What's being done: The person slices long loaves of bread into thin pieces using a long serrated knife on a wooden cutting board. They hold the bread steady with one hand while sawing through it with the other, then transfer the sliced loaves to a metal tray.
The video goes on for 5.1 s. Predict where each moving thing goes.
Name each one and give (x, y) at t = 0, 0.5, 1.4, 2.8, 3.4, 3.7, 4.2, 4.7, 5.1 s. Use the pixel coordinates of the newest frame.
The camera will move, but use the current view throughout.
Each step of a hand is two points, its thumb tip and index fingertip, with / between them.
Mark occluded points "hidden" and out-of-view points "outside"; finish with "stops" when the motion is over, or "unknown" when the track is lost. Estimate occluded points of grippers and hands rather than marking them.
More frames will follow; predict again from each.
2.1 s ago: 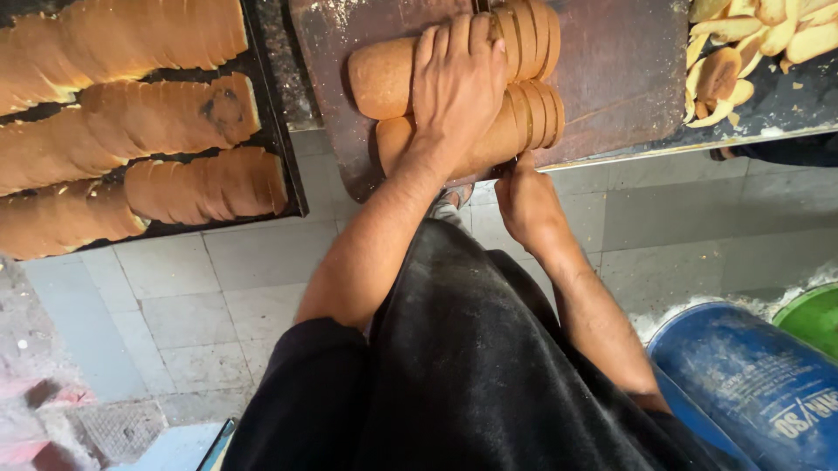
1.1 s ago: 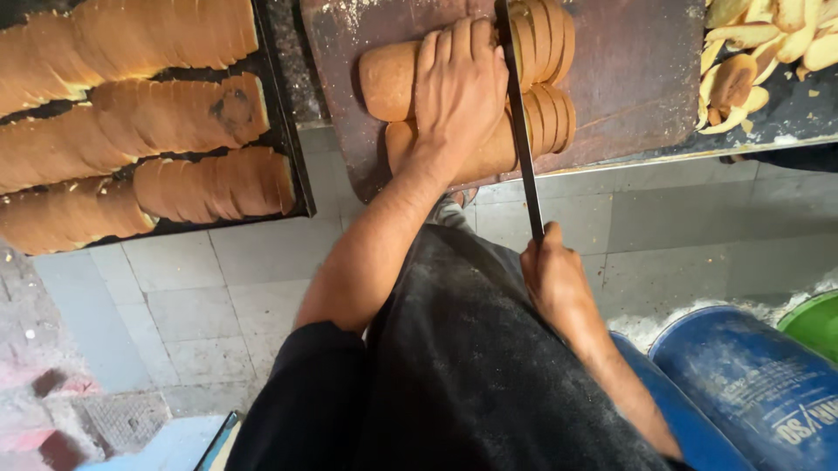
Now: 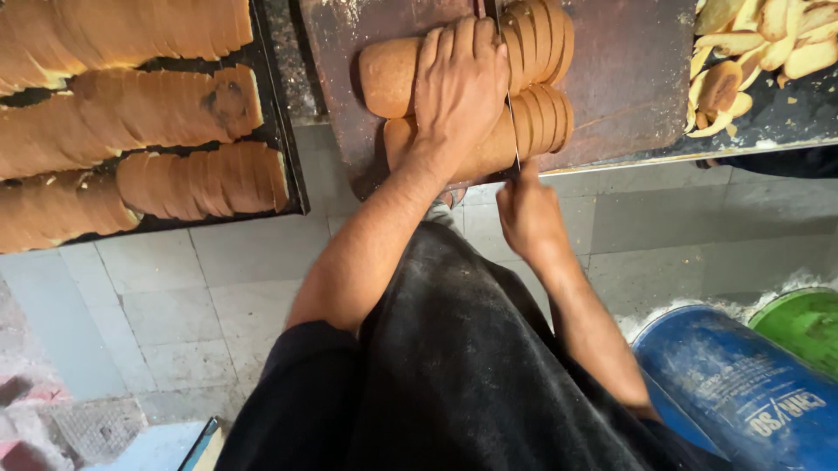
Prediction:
long serrated knife: (508, 102) (508, 170) (512, 117) (501, 171) (509, 126) (497, 87) (499, 108) (502, 183) (505, 92)
left hand: (503, 48)/(487, 24) (499, 46)/(481, 21) (491, 47)/(473, 19) (491, 45)/(472, 8) (487, 46)/(470, 19) (484, 49)/(466, 15) (487, 50)/(471, 23) (484, 47)/(465, 22) (477, 47)/(462, 18)
right hand: (506, 197)/(520, 188) (506, 212)/(516, 203) (514, 231)/(527, 226) (502, 219)/(514, 213) (518, 238)/(532, 234) (503, 190)/(518, 186) (511, 222)/(525, 217) (504, 242)/(516, 235) (509, 195)/(522, 188)

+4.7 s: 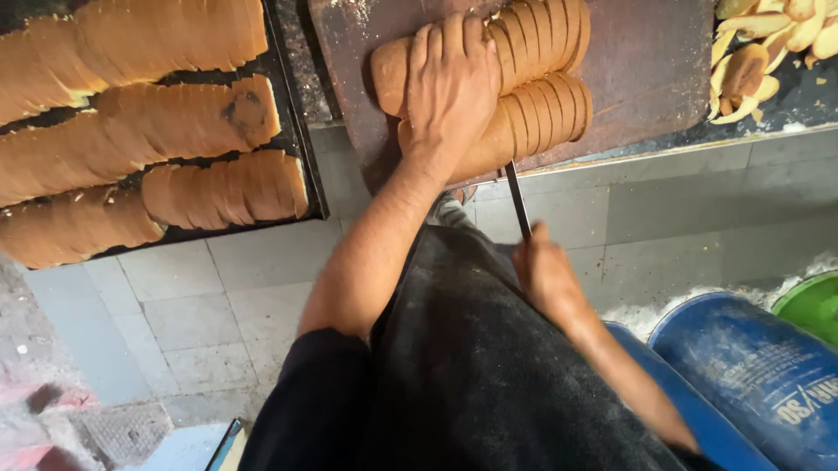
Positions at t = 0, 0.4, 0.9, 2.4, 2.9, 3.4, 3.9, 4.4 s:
long serrated knife: (513, 181) (516, 88) (506, 112) (498, 76) (510, 111) (510, 127) (505, 116) (503, 159)
long bread loaf: (481, 54) (485, 56) (487, 59) (486, 48) (504, 50) (493, 39) stops
right hand: (517, 240)/(529, 232) (522, 193)/(535, 185) (515, 223)/(527, 215) (511, 183)/(523, 170) (526, 233)/(539, 220) (521, 244)/(534, 237) (513, 228)/(525, 218) (504, 212)/(517, 199)

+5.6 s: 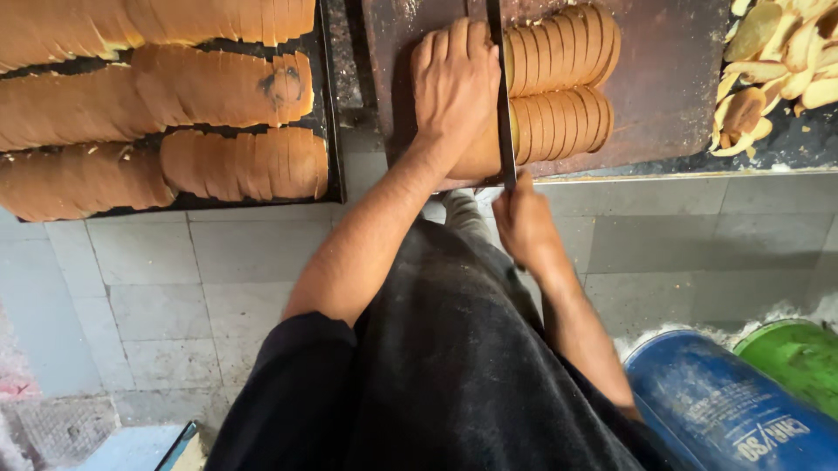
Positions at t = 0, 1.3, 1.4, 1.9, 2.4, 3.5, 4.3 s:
long serrated knife: (503, 94) (500, 180) (506, 103) (503, 126) (504, 132) (496, 182) (496, 97)
left hand: (495, 53)/(482, 31) (493, 50)/(477, 28) (494, 47)/(478, 25) (485, 50)/(470, 23) (488, 52)/(472, 27) (486, 53)/(473, 32) (476, 49)/(461, 30)
right hand: (504, 205)/(516, 200) (501, 212)/(506, 228) (501, 196)/(515, 186) (505, 237)/(517, 230) (500, 239)/(513, 232) (491, 218)/(502, 214) (495, 217)/(508, 211)

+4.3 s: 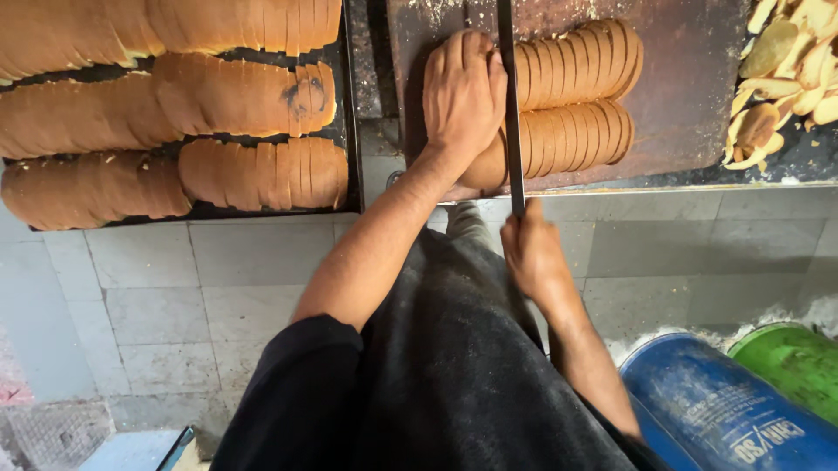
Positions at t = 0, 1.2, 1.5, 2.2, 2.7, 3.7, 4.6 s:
long serrated knife: (511, 105) (503, 116) (503, 146) (511, 100) (495, 128) (485, 122) (483, 126)
left hand: (494, 59)/(479, 39) (492, 57)/(484, 48) (492, 54)/(482, 42) (483, 53)/(477, 41) (475, 56)/(469, 46) (469, 59)/(464, 53) (467, 64)/(463, 55)
right hand: (509, 224)/(522, 218) (498, 214)/(510, 203) (501, 247)/(513, 241) (508, 208)/(520, 201) (493, 239)/(506, 230) (481, 205)/(493, 203) (478, 217)/(490, 208)

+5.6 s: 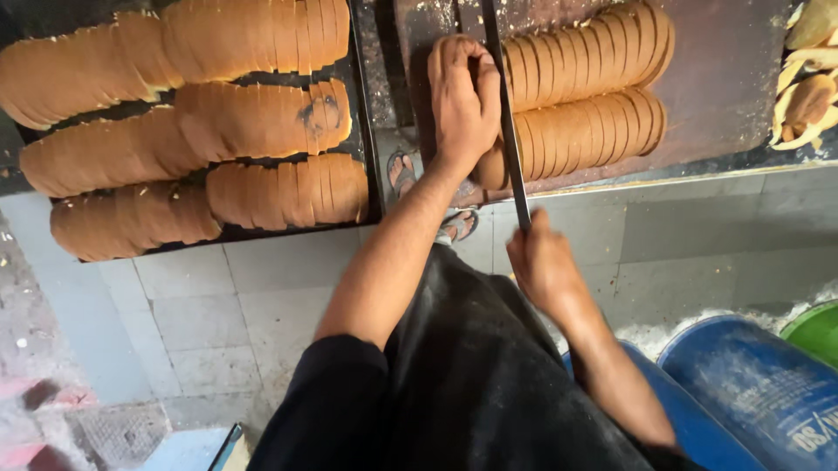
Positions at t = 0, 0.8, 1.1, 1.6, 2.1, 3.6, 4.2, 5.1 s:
long serrated knife: (505, 111) (504, 129) (502, 139) (503, 193) (504, 112) (501, 165) (504, 181) (501, 169)
long bread loaf: (563, 64) (569, 64) (564, 63) (566, 64) (573, 62) (572, 61) (573, 57) (582, 42)
long bread loaf: (568, 136) (571, 134) (568, 134) (568, 136) (574, 134) (572, 132) (575, 130) (586, 129)
left hand: (487, 56)/(481, 49) (484, 59)/(481, 51) (485, 60)/(483, 50) (486, 62)/(483, 53) (472, 68)/(471, 39) (477, 70)/(483, 48) (479, 70)/(485, 51) (502, 89)/(487, 49)
right hand: (516, 228)/(531, 221) (505, 217)/(519, 210) (508, 243)/(519, 234) (504, 240)/(515, 234) (514, 217)/(532, 212) (497, 220)/(509, 213) (500, 221)/(509, 213) (501, 215)/(515, 208)

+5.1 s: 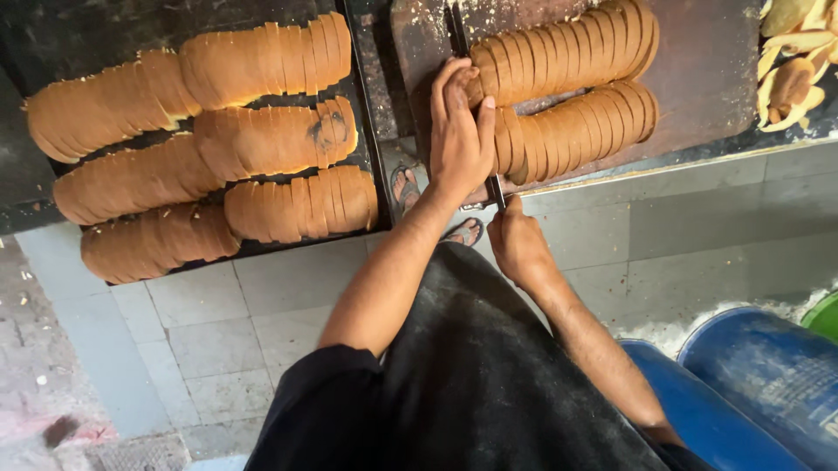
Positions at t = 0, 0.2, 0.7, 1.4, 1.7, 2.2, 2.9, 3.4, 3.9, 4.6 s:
long serrated knife: (492, 177) (498, 181) (499, 186) (641, 81) (641, 72) (590, 98) (460, 115) (469, 142) (470, 153) (454, 102)
long bread loaf: (558, 56) (558, 52) (558, 49) (575, 39) (584, 34) (565, 34) stops
long bread loaf: (566, 133) (566, 130) (562, 129) (591, 128) (591, 128) (586, 128) (575, 120) (553, 122) (554, 129) (556, 132)
left hand: (486, 102)/(469, 67) (482, 95)/(468, 63) (480, 93)/(468, 64) (488, 110)/(472, 44) (486, 99)/(467, 38) (478, 176)/(474, 125) (466, 150)/(456, 123) (451, 150)/(441, 138) (447, 150)/(440, 127) (442, 147)/(440, 133)
right hand: (495, 220)/(508, 212) (505, 245)/(518, 241) (502, 239)/(514, 235) (592, 235)/(593, 234) (595, 234)/(595, 230) (588, 248)/(584, 243) (504, 236)/(513, 227) (491, 255)/(502, 247) (482, 271)/(493, 262) (467, 229)/(482, 224)

